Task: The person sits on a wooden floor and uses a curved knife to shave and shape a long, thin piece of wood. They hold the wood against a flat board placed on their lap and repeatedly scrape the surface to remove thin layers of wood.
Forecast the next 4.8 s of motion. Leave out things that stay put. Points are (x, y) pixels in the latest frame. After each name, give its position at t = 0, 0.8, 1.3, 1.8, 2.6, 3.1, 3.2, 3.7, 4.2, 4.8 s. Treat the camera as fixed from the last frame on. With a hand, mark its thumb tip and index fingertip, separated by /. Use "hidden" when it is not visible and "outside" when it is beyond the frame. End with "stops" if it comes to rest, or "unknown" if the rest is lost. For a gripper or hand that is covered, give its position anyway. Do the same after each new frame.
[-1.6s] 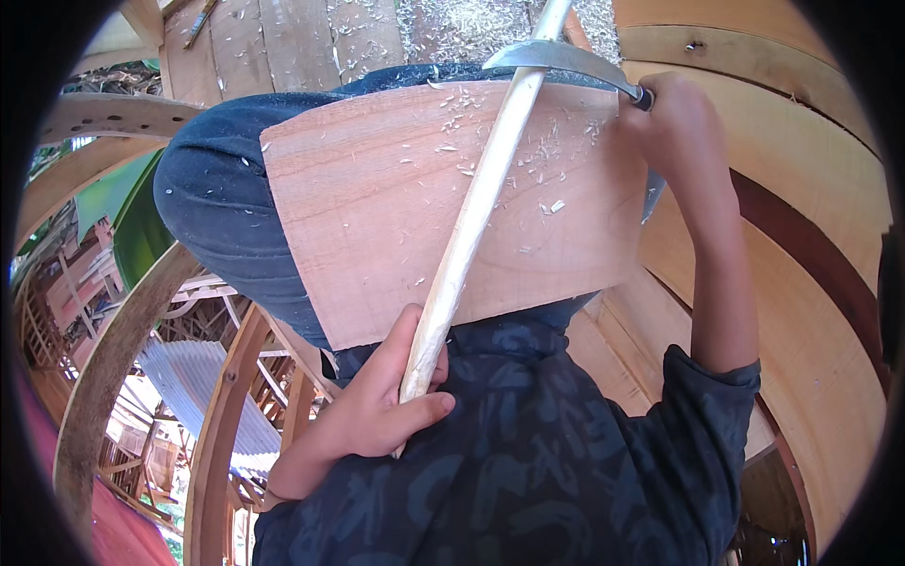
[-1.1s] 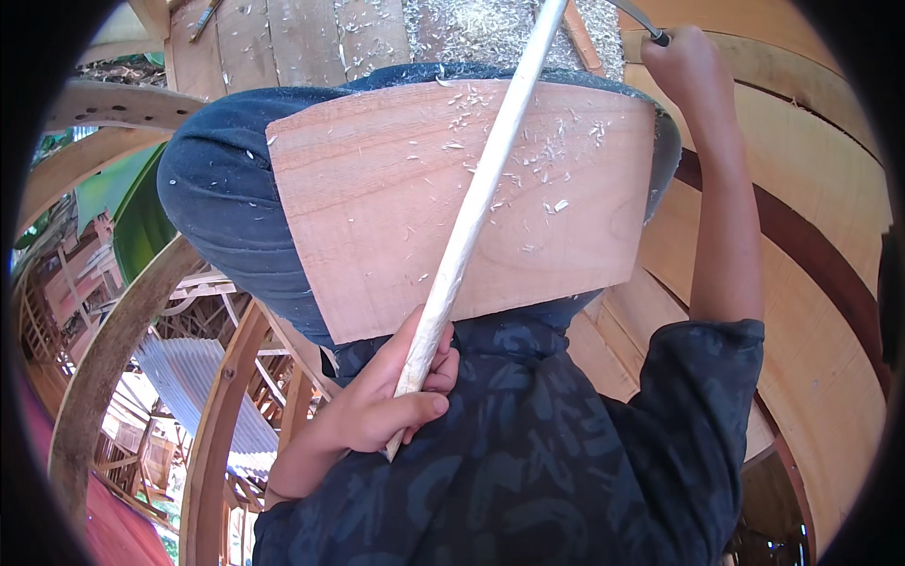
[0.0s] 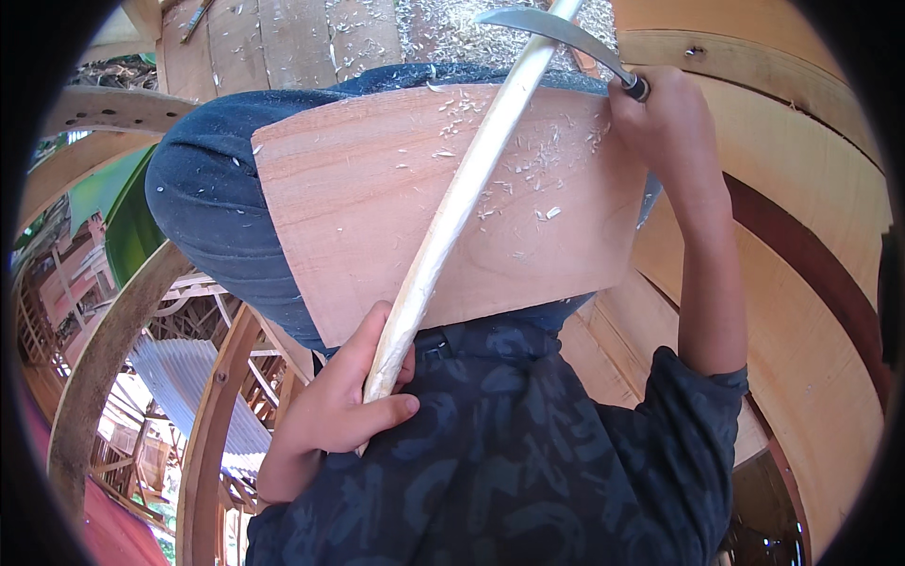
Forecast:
curved knife: (583, 40) (534, 124) (638, 59) (605, 97) (562, 104) (555, 105) (630, 67) (558, 116) (543, 125) (539, 102)
long pale piece of wood: (471, 181) (461, 188) (490, 175) (482, 185) (470, 196) (466, 194) (464, 191) (465, 196) (463, 200) (453, 203)
left hand: (417, 405)/(419, 329) (407, 404)/(409, 338) (430, 382)/(403, 320) (430, 398)/(412, 326) (426, 392)/(408, 319) (414, 393)/(400, 323) (412, 394)/(398, 323) (422, 397)/(412, 322) (416, 398)/(411, 319) (403, 426)/(428, 341)
right hand: (613, 85)/(635, 99) (587, 151)/(597, 145) (668, 115)/(677, 133) (642, 134)/(654, 139) (609, 153)/(626, 157) (602, 155)/(614, 152) (636, 125)/(655, 144) (582, 157)/(614, 177) (572, 170)/(599, 189) (572, 148)/(603, 168)

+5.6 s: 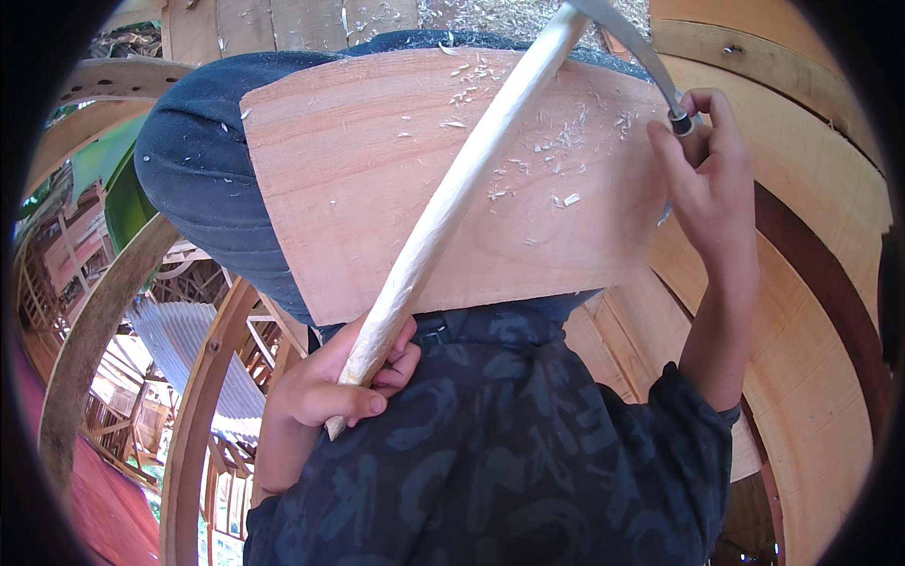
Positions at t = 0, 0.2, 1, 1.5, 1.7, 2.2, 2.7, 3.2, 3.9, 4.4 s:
curved knife: (643, 51) (526, 96) (587, 49) (529, 94) (614, 21) (538, 96) (655, 19) (556, 103) (528, 123) (662, 35)
long pale piece of wood: (464, 175) (457, 176) (468, 177) (483, 179) (481, 174) (491, 175) (480, 168) (494, 179) (492, 179) (498, 168)
left hand: (382, 410)/(392, 352) (371, 407)/(384, 352) (381, 407)/(423, 330) (384, 404)/(430, 316) (384, 406)/(432, 323) (376, 407)/(426, 322) (374, 409)/(422, 317) (383, 408)/(422, 314) (385, 400)/(423, 321) (383, 409)/(426, 335)
right hand: (650, 120)/(677, 122) (600, 170)/(613, 133) (631, 118)/(643, 86) (607, 164)/(615, 132) (658, 94)/(672, 75) (618, 143)/(625, 116) (677, 88)/(690, 69) (624, 170)/(634, 142) (608, 181)/(615, 146) (677, 105)/(690, 82)

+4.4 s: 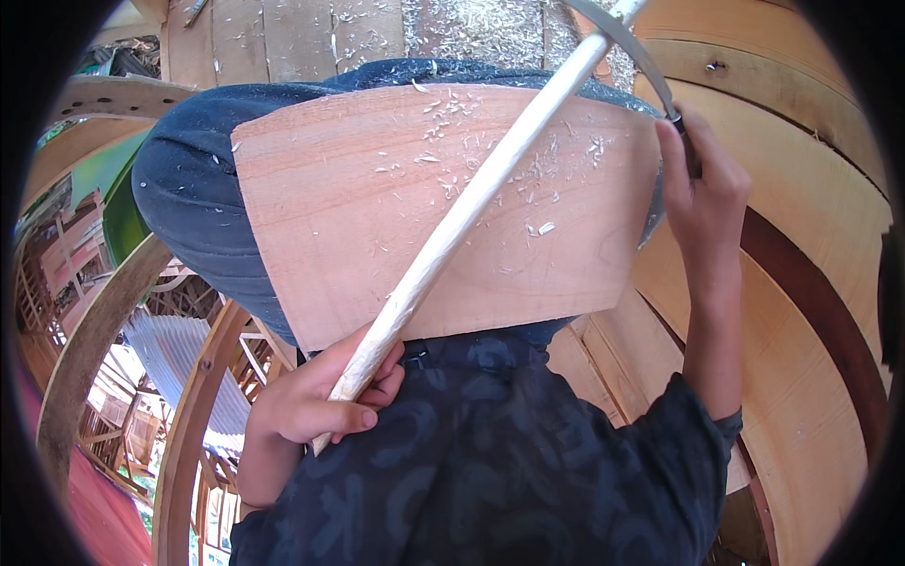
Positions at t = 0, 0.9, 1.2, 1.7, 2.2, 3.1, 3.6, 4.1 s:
curved knife: (639, 57) (702, 56) (548, 110) (451, 194) (579, 127) (579, 118) (559, 128) (565, 124)
long pale piece of wood: (475, 198) (478, 173) (480, 141) (466, 128) (443, 131) (435, 138) (428, 150) (434, 147)
left hand: (365, 429)/(407, 359) (357, 418)/(369, 368) (342, 401)/(349, 356) (328, 362)/(333, 301) (299, 380)/(314, 323) (280, 399)/(302, 345) (276, 400)/(294, 341) (267, 403)/(291, 343)
right hand: (654, 127)/(667, 103) (695, 107)/(701, 98) (585, 193)/(604, 167) (483, 259)/(501, 238) (602, 185)/(606, 176) (618, 175)/(626, 169) (589, 193)/(602, 179) (594, 188)/(608, 180)

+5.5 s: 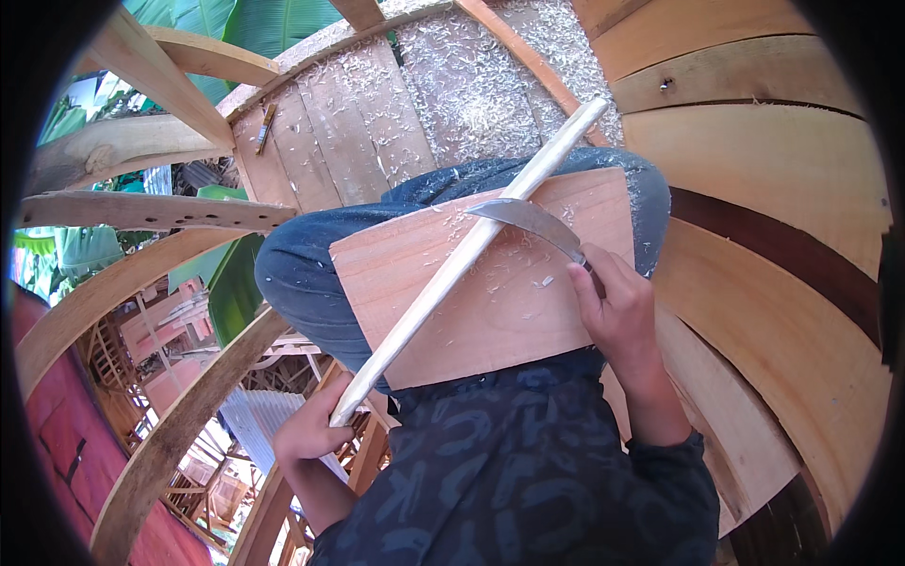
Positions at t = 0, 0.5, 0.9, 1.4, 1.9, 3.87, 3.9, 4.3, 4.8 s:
curved knife: (543, 225) (635, 161) (555, 220) (564, 222) (610, 199) (558, 269) (533, 280) (548, 266) (568, 261)
long pale piece of wood: (475, 245) (475, 251) (475, 253) (494, 250) (514, 257) (497, 257) (494, 254) (492, 263) (497, 271)
left hand: (347, 433)/(366, 384) (346, 440)/(366, 397) (354, 436)/(364, 391) (361, 423)/(360, 381) (374, 402)/(374, 370) (386, 386)/(387, 338) (386, 385)/(387, 336) (389, 385)/(386, 342) (394, 380)/(385, 347)
right hand: (573, 265)/(583, 250) (645, 214)/(653, 206) (582, 258)/(593, 239) (585, 267)/(596, 252) (625, 248)/(635, 239) (590, 311)/(601, 293) (562, 321)/(574, 301) (573, 301)/(585, 285) (588, 297)/(600, 283)

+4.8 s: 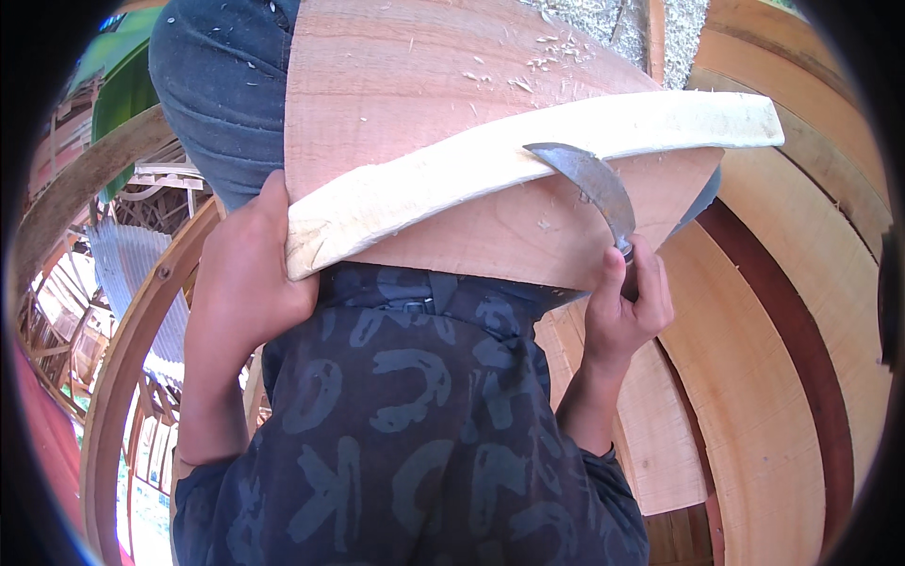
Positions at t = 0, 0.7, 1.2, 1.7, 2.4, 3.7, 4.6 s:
curved knife: (602, 188) (570, 165) (583, 153) (630, 127) (628, 131) (631, 130) (610, 173)
long pale piece of wood: (512, 150) (499, 150) (506, 138) (507, 119) (514, 123) (521, 130) (526, 140)
left hand: (294, 248)/(297, 192) (314, 260)/(299, 214) (315, 252)/(301, 211) (317, 252)/(301, 213) (322, 250)/(302, 206) (401, 323)/(373, 266) (404, 328)/(383, 278)
right hand: (607, 241)/(625, 234) (597, 231)/(604, 220) (591, 229)/(606, 215) (613, 199)/(626, 191) (633, 202)/(640, 196) (634, 179)/(654, 212) (624, 214)/(641, 246)

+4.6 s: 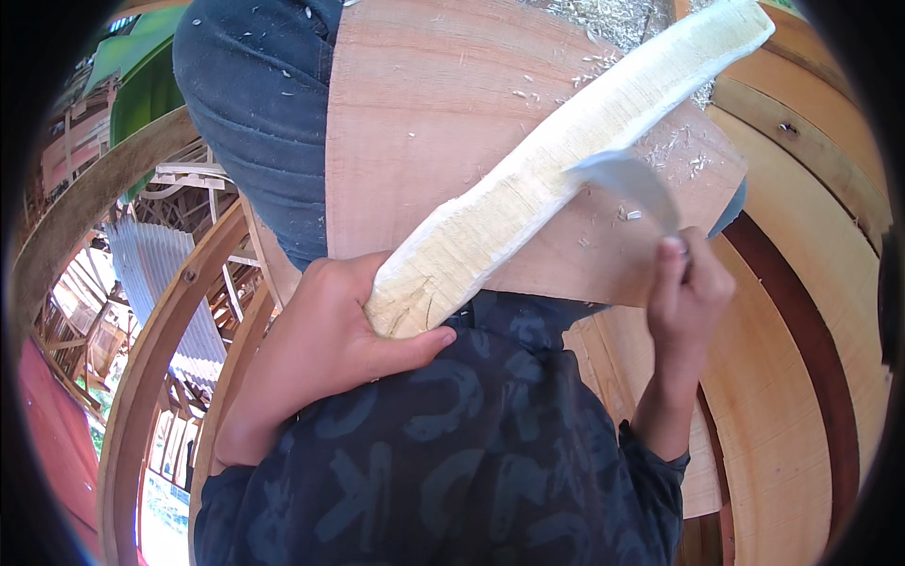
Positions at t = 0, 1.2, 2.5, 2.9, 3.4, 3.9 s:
curved knife: (642, 185) (663, 128) (601, 146) (619, 161) (787, 159) (747, 136)
long pale piece of wood: (563, 153) (571, 148) (551, 166) (548, 163) (568, 158) (589, 153)
left hand: (440, 340)/(418, 288) (440, 334)/(426, 286) (426, 294)/(416, 261) (420, 295)/(406, 263) (407, 301)/(388, 285) (410, 301)/(399, 281)
right hand: (655, 228)/(670, 259) (678, 177)/(701, 212) (647, 201)/(666, 201) (646, 230)/(658, 231) (769, 207)/(754, 212) (740, 203)/(736, 212)

